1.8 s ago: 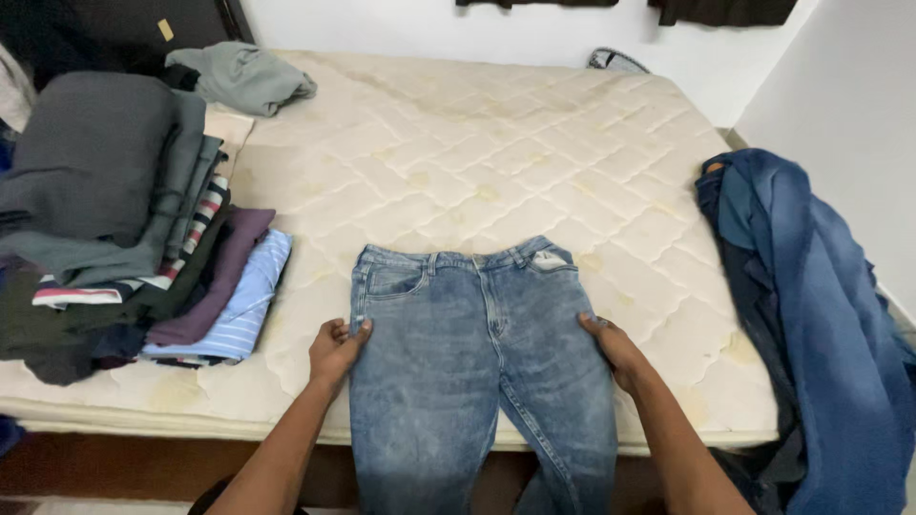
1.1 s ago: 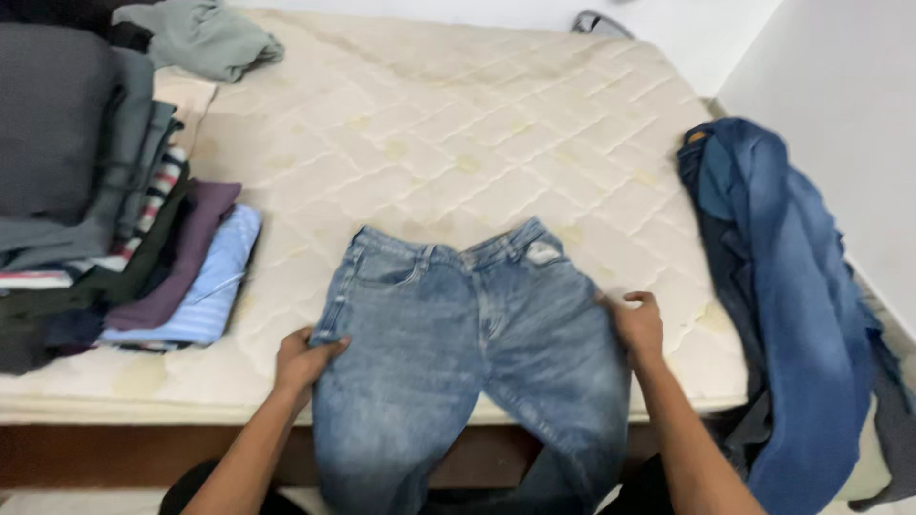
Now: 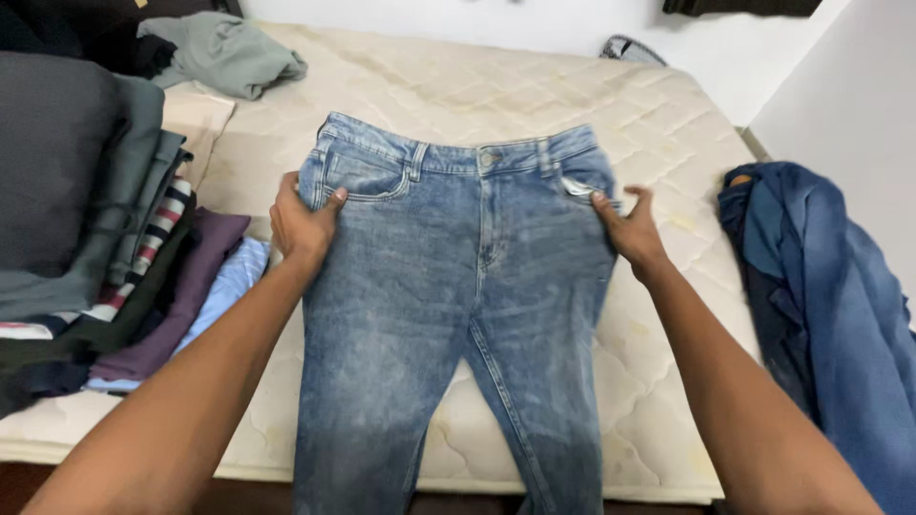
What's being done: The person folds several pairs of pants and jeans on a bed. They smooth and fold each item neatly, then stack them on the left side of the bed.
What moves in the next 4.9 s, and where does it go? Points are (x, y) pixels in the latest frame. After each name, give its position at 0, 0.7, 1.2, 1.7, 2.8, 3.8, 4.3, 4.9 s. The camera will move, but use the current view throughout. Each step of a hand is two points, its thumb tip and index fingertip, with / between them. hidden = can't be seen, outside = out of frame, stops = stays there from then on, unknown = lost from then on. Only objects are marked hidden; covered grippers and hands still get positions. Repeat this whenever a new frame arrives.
light blue faded jeans: (458, 293) (441, 337) (433, 359) (440, 377) (429, 400) (437, 385) (447, 388) (443, 337)
left hand: (338, 191)/(311, 189) (459, 355)/(439, 385) (456, 380)/(458, 378) (491, 416)/(492, 403) (494, 505)/(464, 452) (290, 441)/(298, 425) (292, 420)/(273, 405) (457, 358)/(442, 304)
right hand: (597, 207)/(621, 203) (549, 344)/(557, 346) (538, 395)/(546, 367) (571, 405)/(576, 374) outside/(586, 450) (386, 442)/(391, 438) (459, 433)/(470, 432) (572, 294)/(568, 306)

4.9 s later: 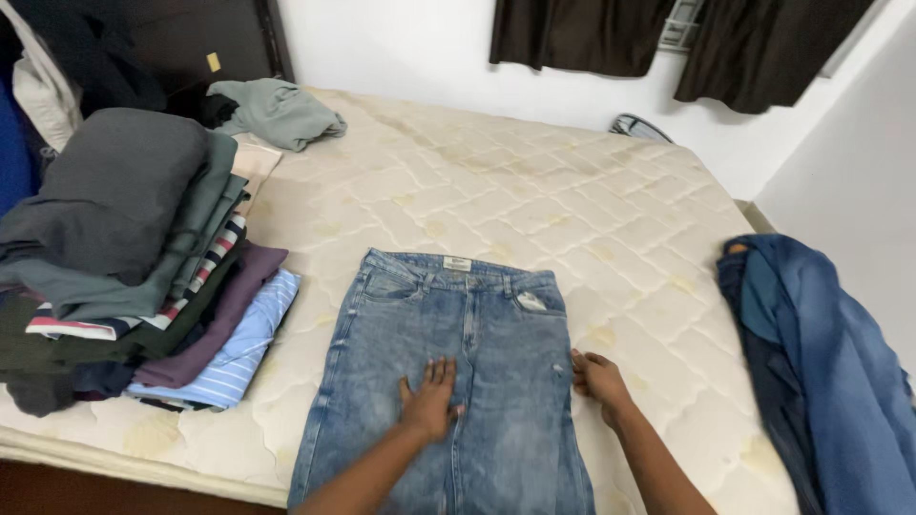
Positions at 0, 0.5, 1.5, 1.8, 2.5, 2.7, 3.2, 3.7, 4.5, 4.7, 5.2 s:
light blue faded jeans: (451, 386) (452, 366) (441, 365) (388, 361) (386, 413) (379, 427) (360, 435) (372, 411) (371, 376) (366, 370) (385, 366)
left hand: (462, 405)/(452, 353) (431, 364)/(410, 333) (330, 312)/(328, 311) (316, 331)/(317, 324) (348, 339)/(315, 332) (401, 365)/(370, 368) (298, 444)/(285, 445) outside (331, 434)/(313, 413) (307, 422)/(288, 415) (340, 351)/(296, 333)
right hand: (573, 351)/(570, 363) (561, 322)/(568, 322) (512, 255)/(535, 249) (406, 239)/(428, 227) (438, 429)/(466, 424) (441, 437)/(457, 428) (380, 443)/(387, 441) (414, 452)/(433, 429) (383, 328)/(347, 305) (347, 298)/(325, 293) (421, 296)/(456, 299)

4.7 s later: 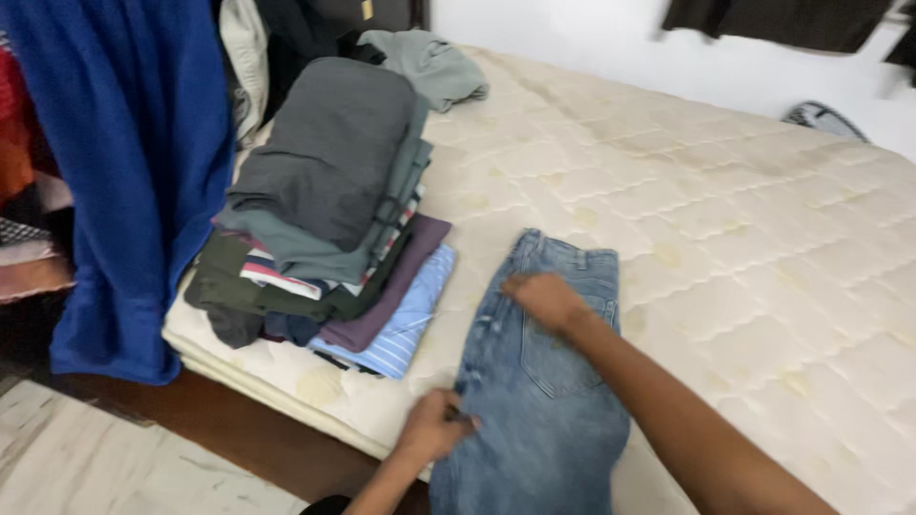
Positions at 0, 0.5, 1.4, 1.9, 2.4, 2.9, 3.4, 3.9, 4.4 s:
light blue faded jeans: (541, 379) (545, 373) (543, 334) (591, 378) (608, 423) (620, 440) (614, 447) (600, 420) (595, 423)
left hand: (479, 421)/(454, 406) (511, 351)/(462, 321) (481, 320)/(478, 332) (558, 426)/(515, 406) outside outside outside outside outside/(533, 511)
right hand: (525, 296)/(501, 286) (589, 302)/(621, 311) (560, 394)/(566, 381) (646, 455)/(676, 431) outside outside outside (539, 464)/(570, 460) (620, 465)/(633, 466)

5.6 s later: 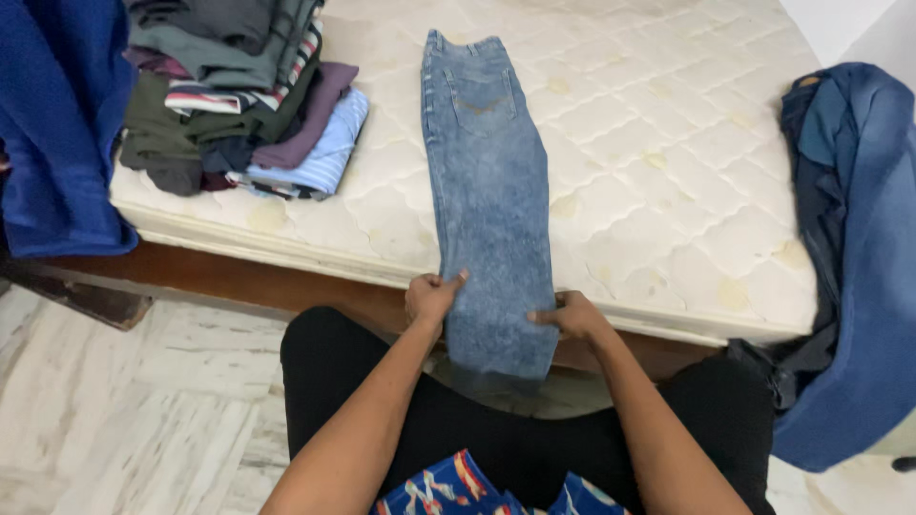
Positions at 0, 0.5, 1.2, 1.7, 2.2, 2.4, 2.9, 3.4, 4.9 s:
light blue faded jeans: (491, 207) (501, 221) (487, 240) (487, 198) (489, 208) (492, 214) (489, 223) (487, 208) (482, 171)
left hand: (465, 277)/(445, 295) (489, 353)/(482, 333) (481, 336)/(464, 319) (441, 324)/(479, 327) (472, 282)/(428, 268) (474, 281)/(434, 285) (475, 302)/(441, 296) (476, 351)/(459, 344) (456, 271)/(451, 276)
right hand: (528, 316)/(546, 305) (551, 324)/(560, 328) (567, 368)/(566, 283) (595, 299)/(570, 293) (520, 277)/(554, 255) (521, 284)/(562, 263) (528, 308)/(576, 278) (529, 335)/(558, 305) (540, 279)/(521, 243)

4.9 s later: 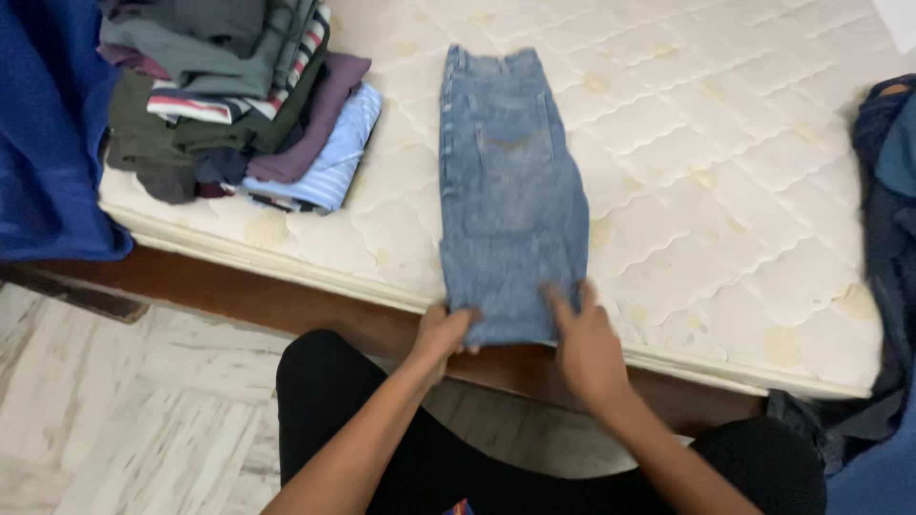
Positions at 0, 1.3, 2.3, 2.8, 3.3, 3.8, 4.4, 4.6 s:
light blue faded jeans: (512, 200) (511, 218) (518, 222) (506, 224) (497, 243) stops
left hand: (477, 310)/(470, 311) (476, 258)/(461, 256) (430, 303)/(490, 257) (470, 289)/(464, 252) (426, 204)/(421, 219) (427, 204)/(421, 230) (424, 208)/(419, 230) (423, 214)/(396, 222)
right hand: (571, 327)/(551, 285) (538, 268)/(588, 238) (569, 342)/(539, 274) (587, 306)/(572, 278) (578, 181)/(591, 161) (579, 227)/(585, 230) (552, 195)/(548, 194) (566, 202)/(571, 207)

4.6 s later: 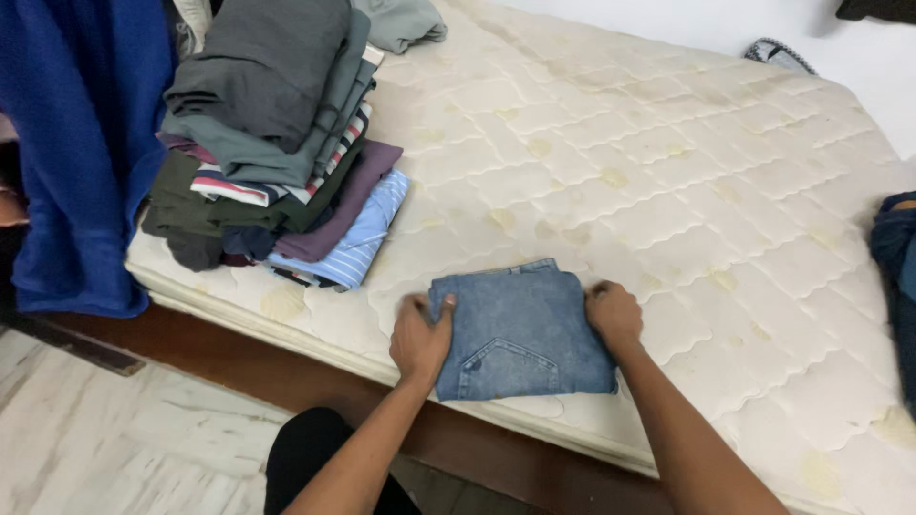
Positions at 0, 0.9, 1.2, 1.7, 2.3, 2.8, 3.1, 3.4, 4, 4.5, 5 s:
light blue faded jeans: (518, 332) (472, 302) (437, 222) (441, 251) (434, 247) stops
dark blue jeans: (905, 250) (905, 250) (905, 250) (905, 250) (905, 250) (905, 250) outside outside outside (847, 421) (857, 454)
left hand: (451, 299)/(422, 303) (405, 286)/(402, 287) (372, 229)/(382, 239) (406, 284)/(416, 295) (446, 311)/(426, 308) (567, 361)/(560, 351) (608, 360)/(605, 354) (737, 373)/(735, 382) (636, 397)/(625, 363) (529, 365)/(501, 324) (764, 448)/(692, 379)
right hand: (591, 288)/(595, 292) (505, 255)/(517, 247) (435, 166)/(458, 120) (538, 347)/(540, 307) (670, 450)/(661, 386) (860, 404)/(875, 390) outside outside (796, 476)/(783, 465) (833, 442)/(858, 379) (709, 433)/(717, 410)

